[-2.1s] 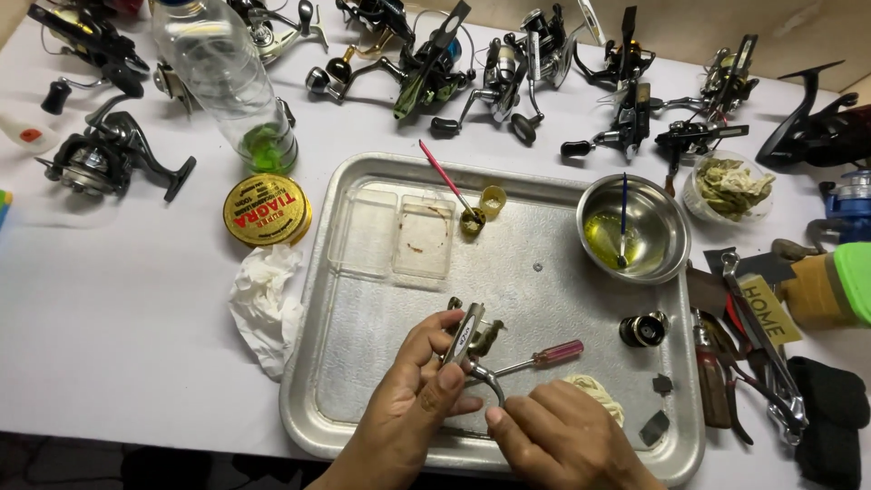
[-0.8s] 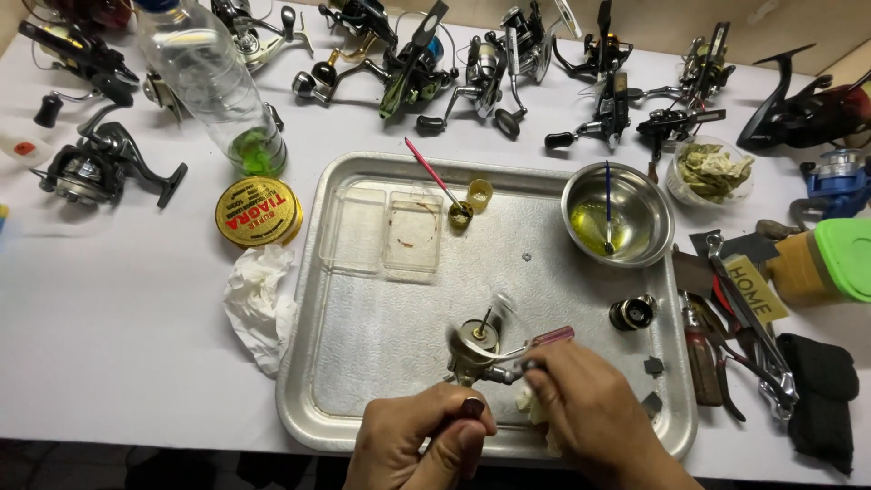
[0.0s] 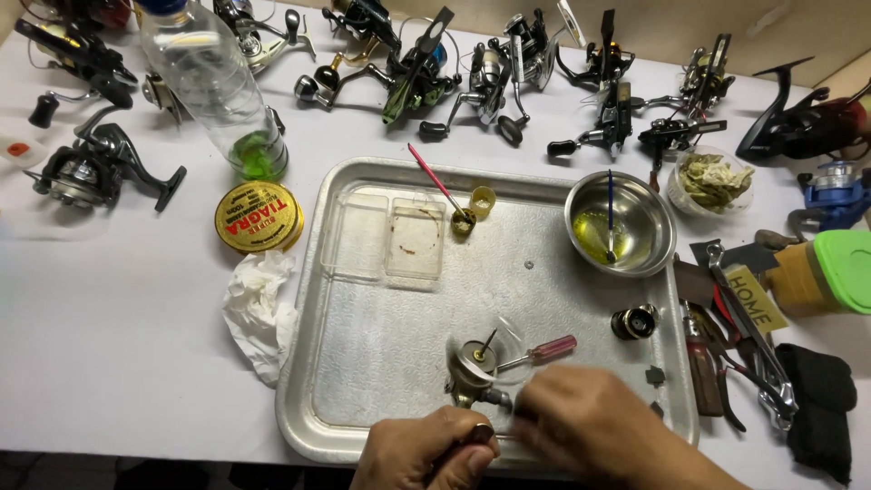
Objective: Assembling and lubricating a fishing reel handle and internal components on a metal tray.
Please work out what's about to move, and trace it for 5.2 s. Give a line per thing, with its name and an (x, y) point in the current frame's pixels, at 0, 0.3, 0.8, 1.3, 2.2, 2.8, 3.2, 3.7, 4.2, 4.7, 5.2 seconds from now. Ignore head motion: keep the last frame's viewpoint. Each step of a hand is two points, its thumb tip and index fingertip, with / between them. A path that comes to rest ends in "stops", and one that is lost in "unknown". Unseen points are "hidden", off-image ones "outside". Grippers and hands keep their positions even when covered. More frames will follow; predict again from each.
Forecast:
small metallic spinning reel body with crank handle: (472, 372) (473, 371) (460, 356) (469, 345) (460, 239) (478, 258) (486, 277) stops
tiny metal washer: (529, 265) (529, 265) (529, 265) (529, 265) (529, 265) hidden hidden hidden (547, 281) (536, 280) (519, 275)
left hand: (489, 449)/(492, 444) (487, 442)/(486, 451) (473, 428)/(479, 436) (477, 400)/(480, 424) (413, 254)/(427, 269) (437, 235)/(458, 239) (461, 255)/(451, 283) (454, 252)/(445, 280) (455, 260)/(450, 284) (463, 267)/(464, 285) (466, 271)/(451, 296)
right hand: (509, 426)/(528, 412) (509, 414)/(519, 398) (558, 366)/(568, 362) (512, 445)/(523, 429) (542, 266)/(548, 252) (536, 249)/(533, 251) (535, 255)/(538, 252) (530, 264)/(538, 263) (550, 299)/(545, 273) (537, 295)/(537, 271) (521, 290)/(523, 265)

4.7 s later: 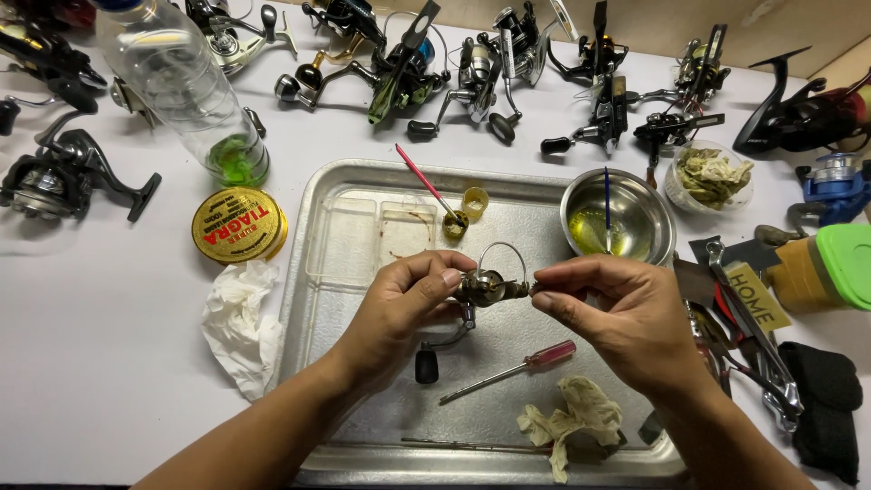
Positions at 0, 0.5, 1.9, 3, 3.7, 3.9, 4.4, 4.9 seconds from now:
small metallic spinning reel body with crank handle: (482, 289) (478, 285) (482, 289) (500, 301) (514, 359) (511, 362) (504, 352) (502, 344)
black and gold reel spool: hidden hidden hidden (649, 328) (619, 333) (588, 325) (551, 309) (540, 307)
tiny metal washer: (535, 287) (517, 283) hidden hidden hidden hidden hidden hidden
left hand: (458, 275)/(460, 294) (461, 280)/(446, 306) (477, 303)/(455, 321) (485, 312)/(448, 303) (497, 360)/(479, 332) (500, 364)/(479, 336) (496, 351)/(479, 322) (496, 335)/(474, 318)
right hand: (536, 303)/(536, 277) (519, 298)/(521, 272) (510, 303)/(517, 285) (630, 344)/(628, 319) (647, 329)/(625, 310) (616, 325)/(604, 304) (585, 317)/(577, 294) (573, 317)/(571, 293)

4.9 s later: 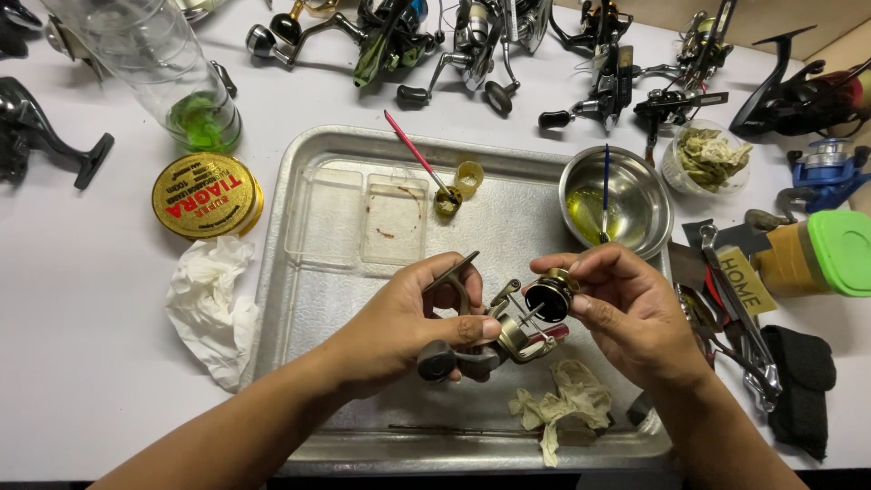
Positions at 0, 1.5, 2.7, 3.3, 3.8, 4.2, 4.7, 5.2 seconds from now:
small metallic spinning reel body with crank handle: (505, 335) (501, 335) (499, 329) (500, 306) (509, 303) (508, 299) (468, 296) (478, 292)
black and gold reel spool: (548, 297) (537, 307) (532, 313) (536, 308) (543, 310) (535, 303) (481, 281) (504, 286)
left hand: (499, 326)/(473, 306) (500, 333)/(471, 311) (495, 328)/(476, 303) (496, 318)/(478, 298) (501, 318)/(492, 303) (487, 307)/(473, 294) (464, 331)/(472, 260) (502, 316)/(489, 308)
right hand: (577, 305)/(575, 280) (565, 301)/(556, 280) (553, 335)/(546, 291) (541, 335)/(545, 280) (537, 342)/(568, 296) (643, 265)/(637, 272) (657, 326)/(643, 295) (635, 329)/(635, 299)

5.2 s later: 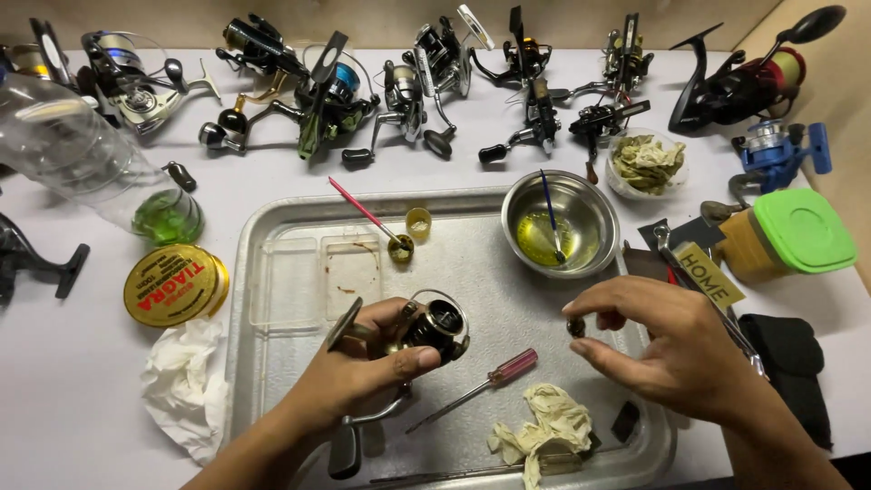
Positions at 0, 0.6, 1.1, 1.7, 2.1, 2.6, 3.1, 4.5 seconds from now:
small metallic spinning reel body with crank handle: (415, 335) (420, 352) (427, 353) (432, 357) (429, 351) (422, 348) (422, 349) (425, 356)
black and gold reel spool: (440, 325) (443, 342) (450, 347) (455, 351) (453, 347) (453, 339) (455, 342) (457, 348)
small black drag knob: (576, 327) (472, 317) (467, 335) (470, 341) (463, 339) (465, 337) (465, 340) (466, 345)
left hand: (438, 355)/(431, 348) (431, 365)/(430, 339) (437, 375)/(422, 353) (443, 378)/(426, 357) (444, 378)/(427, 348) (444, 380)/(430, 338) (443, 382)/(423, 338) (442, 387)/(416, 346)
right hand: (573, 346)/(568, 317) (486, 339)/(480, 319) (473, 355)/(468, 337) (478, 363)/(479, 335) (464, 342)/(466, 337) (469, 341)/(466, 334) (467, 348)/(468, 331) (465, 330)/(479, 344)

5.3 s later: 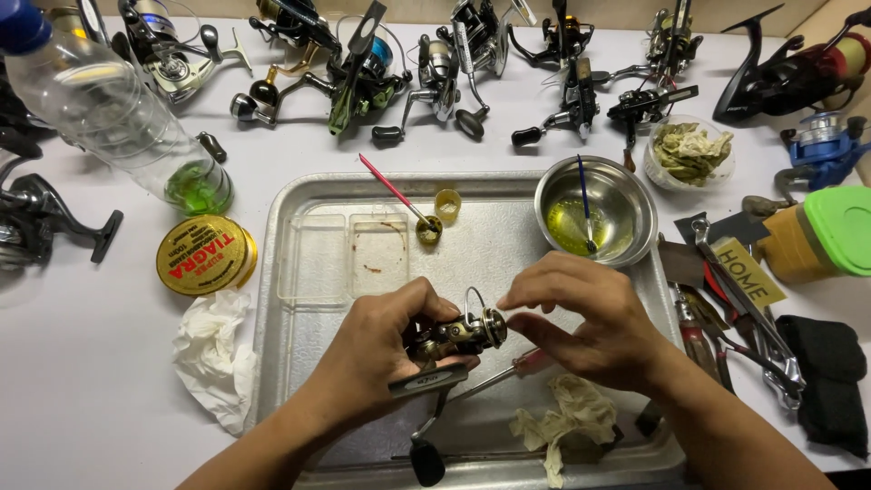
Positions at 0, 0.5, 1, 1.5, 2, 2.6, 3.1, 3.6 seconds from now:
right hand: (508, 322)/(505, 306) (501, 313)/(517, 322) (502, 333)/(504, 321) (505, 332)/(497, 318) (510, 323)/(500, 315) (508, 323)/(503, 312) (501, 318)/(516, 339) (498, 322)/(513, 335)

